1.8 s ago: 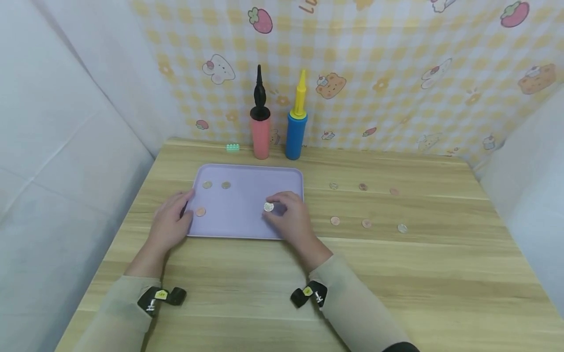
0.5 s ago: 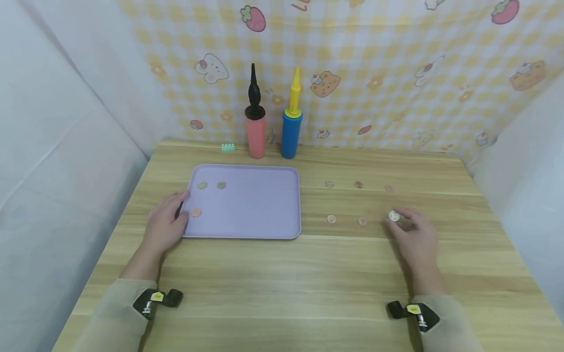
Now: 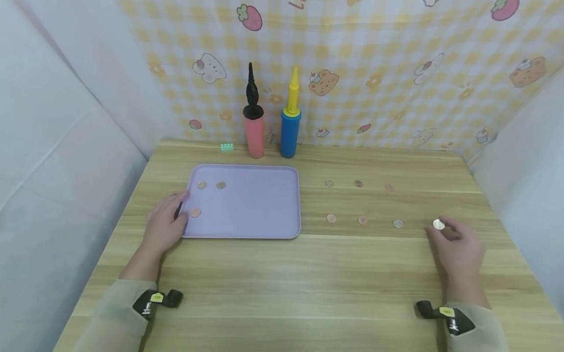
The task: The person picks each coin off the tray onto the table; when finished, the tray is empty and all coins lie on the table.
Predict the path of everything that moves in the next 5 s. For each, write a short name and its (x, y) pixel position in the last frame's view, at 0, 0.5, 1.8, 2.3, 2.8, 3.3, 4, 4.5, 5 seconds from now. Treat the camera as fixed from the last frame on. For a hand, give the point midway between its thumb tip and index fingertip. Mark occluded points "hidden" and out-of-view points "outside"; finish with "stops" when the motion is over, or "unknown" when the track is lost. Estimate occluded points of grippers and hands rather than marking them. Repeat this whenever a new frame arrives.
right hand: (434, 224) (430, 226) (430, 227) (432, 224) (415, 209) (357, 195) (300, 192) (275, 188) (247, 186)

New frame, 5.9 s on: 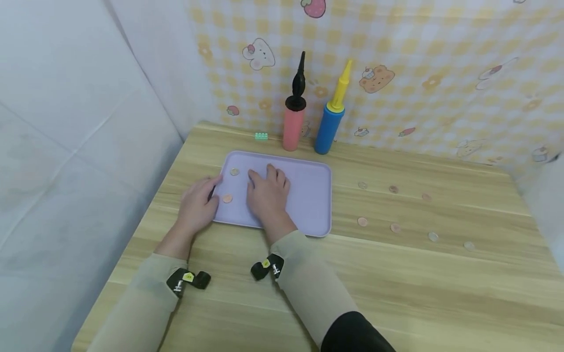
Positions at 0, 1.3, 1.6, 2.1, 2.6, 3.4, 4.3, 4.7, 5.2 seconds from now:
silver coin: hidden (256, 181) (254, 181) (248, 181) (251, 172) (254, 173) (254, 182) (260, 193) (285, 198)
right hand: (246, 176) (252, 181) (248, 180) (245, 181) (246, 173) (248, 170) (246, 182) (252, 194) (277, 199)

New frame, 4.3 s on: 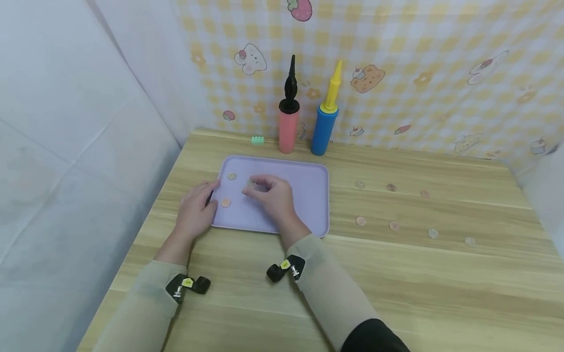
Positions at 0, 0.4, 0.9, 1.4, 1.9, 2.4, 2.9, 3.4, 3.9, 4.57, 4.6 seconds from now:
silver coin: (250, 185) (257, 196) (282, 200) (334, 195) (391, 193) (449, 193) (463, 197) hidden hidden (460, 202) (460, 202)
right hand: (243, 185) (248, 197) (273, 201) (324, 195) (382, 194) (441, 191) (458, 193) (454, 195) (455, 195) stops

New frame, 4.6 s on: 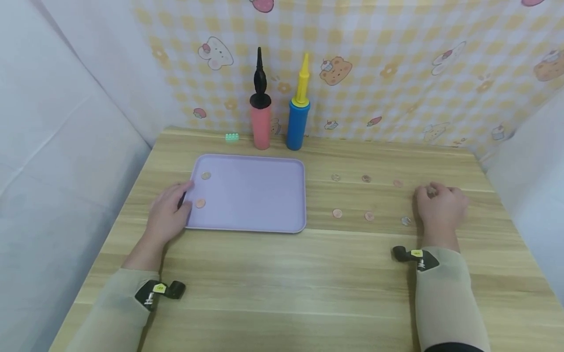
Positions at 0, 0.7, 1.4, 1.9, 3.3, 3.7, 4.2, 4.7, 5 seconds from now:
copper coin: (201, 203) (201, 203) (201, 203) (201, 203) hidden (207, 210) (207, 210) (207, 208) (212, 195)
right hand: (429, 185) (367, 177) (288, 185) (241, 197) (195, 207) (200, 210) (197, 213) (198, 210) (203, 196)

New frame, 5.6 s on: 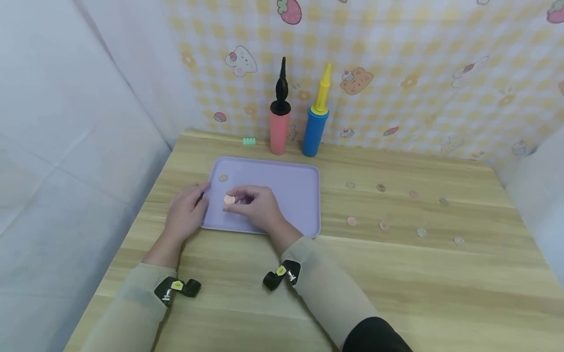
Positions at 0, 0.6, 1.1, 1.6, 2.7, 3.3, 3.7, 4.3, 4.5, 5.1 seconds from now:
copper coin: (229, 198) (248, 208) (294, 211) (325, 215) (449, 228) hidden hidden hidden hidden hidden
right hand: (222, 201) (241, 213) (286, 215) (318, 219) (446, 231) (498, 241) (505, 248) (505, 244) (510, 248) (516, 242)

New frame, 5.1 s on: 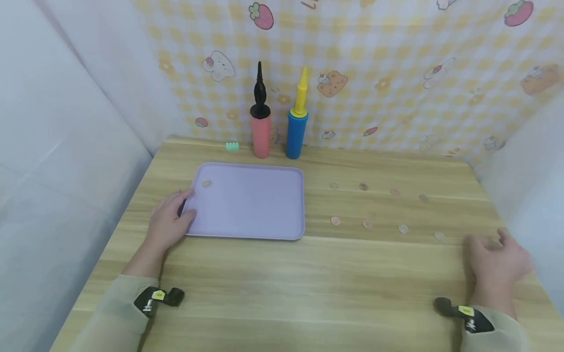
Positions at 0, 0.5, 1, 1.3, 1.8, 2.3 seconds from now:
right hand: (490, 234) (405, 206) (343, 195) (310, 191) (284, 189) (251, 191)

